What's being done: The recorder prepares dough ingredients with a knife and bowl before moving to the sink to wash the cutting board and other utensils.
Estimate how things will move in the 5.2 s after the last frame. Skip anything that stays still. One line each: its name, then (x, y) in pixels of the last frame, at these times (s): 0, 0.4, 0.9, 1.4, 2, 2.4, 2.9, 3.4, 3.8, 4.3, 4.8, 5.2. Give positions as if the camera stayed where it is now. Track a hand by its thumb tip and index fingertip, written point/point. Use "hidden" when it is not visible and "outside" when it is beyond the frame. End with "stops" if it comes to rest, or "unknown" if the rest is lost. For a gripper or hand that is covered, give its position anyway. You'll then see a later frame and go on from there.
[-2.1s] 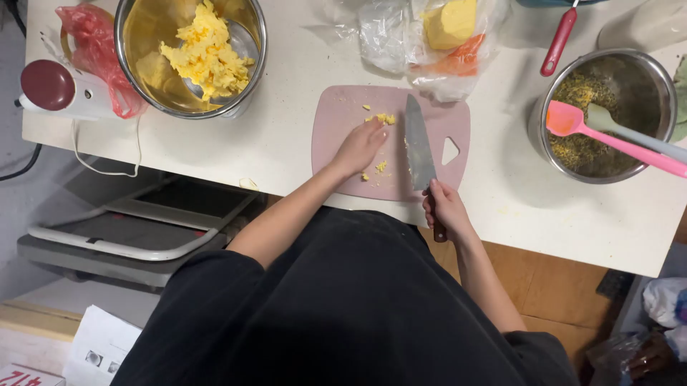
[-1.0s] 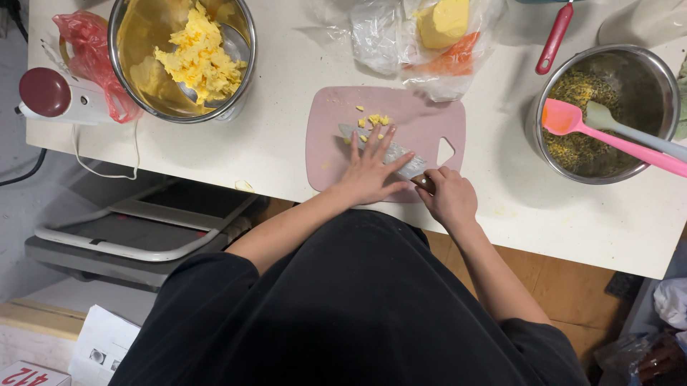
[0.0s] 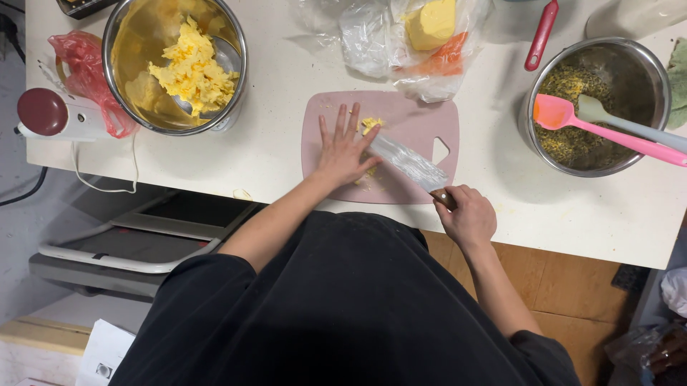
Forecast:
kitchen knife with brown handle: (414, 166) (422, 175) (404, 184) (405, 174) (414, 178) (424, 174) (391, 135) (397, 119) (397, 156) (413, 192) (373, 205) (362, 160)
chopped butter bits: (371, 124) (371, 124) (371, 124) (371, 124) (371, 124) (371, 124) (353, 130) (357, 111) (358, 160) (387, 162) (352, 163) (329, 116)
left hand: (381, 161)/(379, 126) (331, 108)/(363, 108) (352, 115)/(372, 115) (357, 135)/(365, 132) (368, 153)/(366, 140) (355, 138)/(351, 129) (329, 147)/(309, 125) (326, 149)/(311, 129) (327, 149)/(313, 129) (358, 167)/(350, 145) (350, 160)/(342, 137) (290, 121)/(285, 91)
right hand: (437, 202)/(445, 193) (438, 212)/(444, 203) (418, 209)/(423, 203) (418, 201)/(424, 200) (429, 210)/(438, 200) (442, 200)/(446, 197) (415, 146)/(421, 147) (421, 127)/(428, 129) (424, 158)/(432, 154) (429, 211)/(433, 211) (387, 221)/(388, 225) (384, 180)/(378, 196)

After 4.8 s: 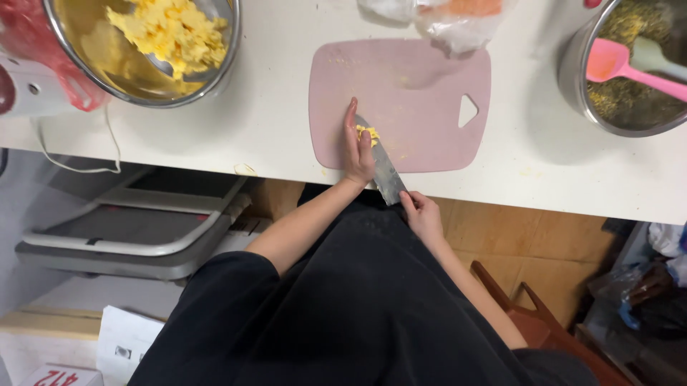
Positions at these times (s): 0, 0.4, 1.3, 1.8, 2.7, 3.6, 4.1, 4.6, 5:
kitchen knife with brown handle: (386, 177) (383, 133) (239, 70) (282, 81) (382, 113) (364, 98) (361, 97) (383, 116) (406, 127)
chopped butter bits: (368, 135) (348, 84) (108, 25) hidden hidden hidden hidden hidden hidden
left hand: (366, 131)/(353, 103) (303, 95)/(292, 54) (177, 66)/(161, 16) (134, 13)/(153, 18) (145, 37)/(140, 33) (171, 53)/(145, 11) (154, 42)/(157, 40) outside outside
right hand: (403, 194)/(403, 197) (408, 155)/(401, 173) (259, 66)/(275, 92) (307, 91)/(315, 112) (406, 131)/(401, 147) (388, 117)/(386, 130) (383, 114)/(382, 126) (404, 135)/(399, 145) (424, 145)/(418, 157)

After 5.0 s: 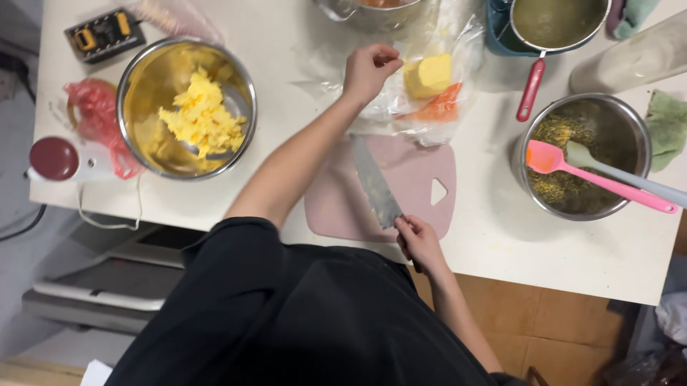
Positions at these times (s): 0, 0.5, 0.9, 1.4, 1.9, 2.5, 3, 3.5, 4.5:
kitchen knife with brown handle: (384, 204) (386, 193) (388, 191) (390, 191) (389, 191) (387, 189) (380, 190) (301, 151) (337, 189)
small butter piece: (400, 59) (415, 66) (414, 63) (418, 62) hidden hidden hidden hidden hidden
left hand: (403, 68)/(399, 61) (408, 73)/(411, 69) (413, 74)/(415, 61) (415, 65)/(415, 66) (422, 63)/(421, 53) (416, 57)/(414, 44) (327, 88)/(333, 71) (134, 157)/(126, 146) (174, 108)/(168, 99)
right hand: (399, 220)/(395, 229) (398, 206)/(395, 218) (400, 205)/(397, 215) (403, 205)/(400, 217) (400, 203)/(398, 213) (399, 202)/(396, 213) (396, 204)/(394, 213) (320, 160)/(329, 164) (351, 209)/(349, 215)

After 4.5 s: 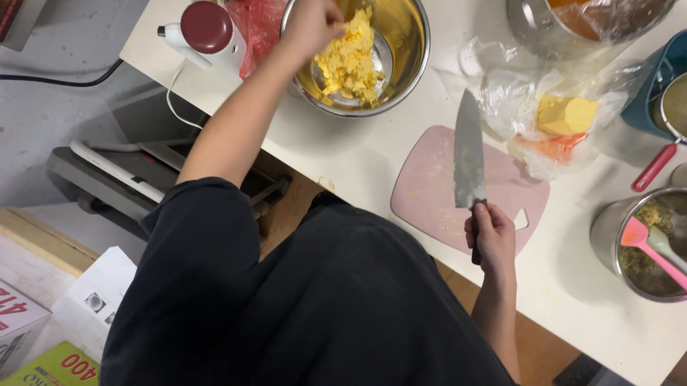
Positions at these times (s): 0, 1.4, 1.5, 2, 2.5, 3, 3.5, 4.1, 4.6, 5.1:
kitchen knife with brown handle: (470, 180) (548, 237) (546, 234) (545, 227) (539, 227) (473, 200) (454, 204) (466, 199) (504, 211) (529, 228)
small butter piece: (341, 26) (569, 100) (570, 100) (575, 99) hidden hidden hidden hidden hidden hidden
small butter piece: hidden hidden hidden hidden hidden hidden hidden (362, 5) (480, 33) (599, 89)
left hand: (342, 34)/(340, 23) (568, 103)/(568, 97) (567, 104)/(566, 98) (576, 104)/(576, 93) (552, 121)/(561, 89) (359, 74)/(358, 57) (351, 83)/(362, 71) (370, 16)/(370, 6) (487, 34)/(478, 32) (594, 95)/(601, 83)
right hand: (479, 205)/(469, 209) (560, 261)/(546, 263) (558, 257)/(544, 260) (558, 250)/(543, 253) (550, 249)/(537, 250) (485, 223)/(475, 226) (462, 226)/(453, 226) (474, 221)/(464, 225) (516, 233)/(504, 235) (541, 251)/(528, 252)

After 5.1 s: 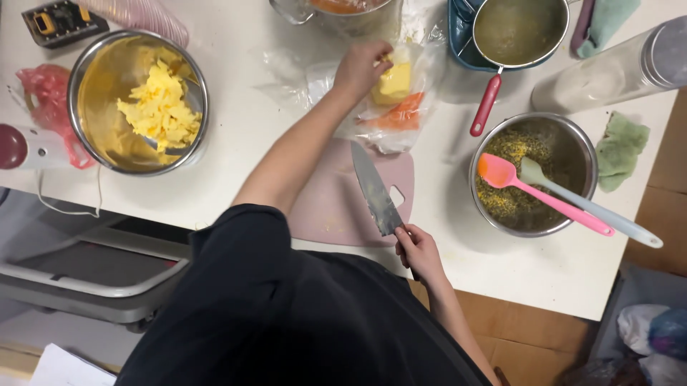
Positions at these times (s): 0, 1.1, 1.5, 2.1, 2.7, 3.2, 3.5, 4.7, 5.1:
kitchen knife with brown handle: (384, 211) (374, 211) (320, 218) (291, 224) (291, 213) (338, 223) (368, 224) (360, 217) (351, 208)
small butter piece: hidden hidden hidden hidden (127, 100) (231, 71) (368, 69) hidden hidden
left hand: (388, 65)/(388, 52) (295, 116)/(290, 85) (139, 124)/(124, 109) (142, 117)/(144, 109) (134, 108)/(125, 91) (236, 75)/(229, 56) (371, 74)/(366, 57) (393, 111)/(387, 78) (198, 145)/(196, 124)
right hand: (398, 230)/(392, 234) (386, 230)/(381, 232) (331, 235)/(331, 238) (299, 243)/(300, 247) (300, 232)/(300, 237) (348, 242)/(345, 245) (379, 243)/(375, 245) (374, 234)/(371, 238) (363, 227)/(361, 231)

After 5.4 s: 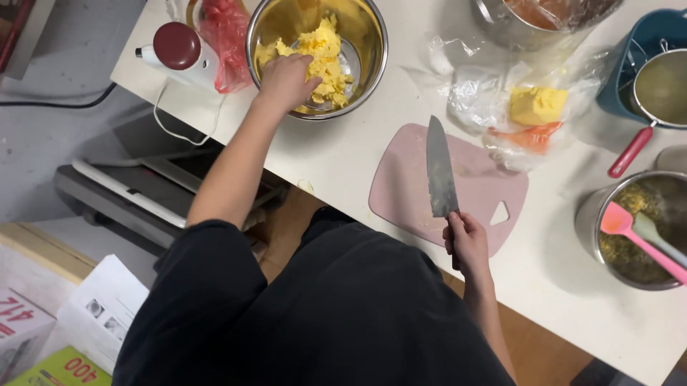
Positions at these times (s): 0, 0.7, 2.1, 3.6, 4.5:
kitchen knife with brown handle: (443, 194) (423, 203) (476, 227) (488, 212) (464, 207)
left hand: (321, 75)/(313, 54) (339, 79)/(339, 81) (536, 78)/(537, 64) (552, 123)/(555, 90) (452, 228)/(468, 198)
right hand: (453, 215)/(446, 219) (425, 223)/(418, 227) (489, 248)/(479, 249) (505, 231)/(495, 233) (480, 226)/(473, 229)

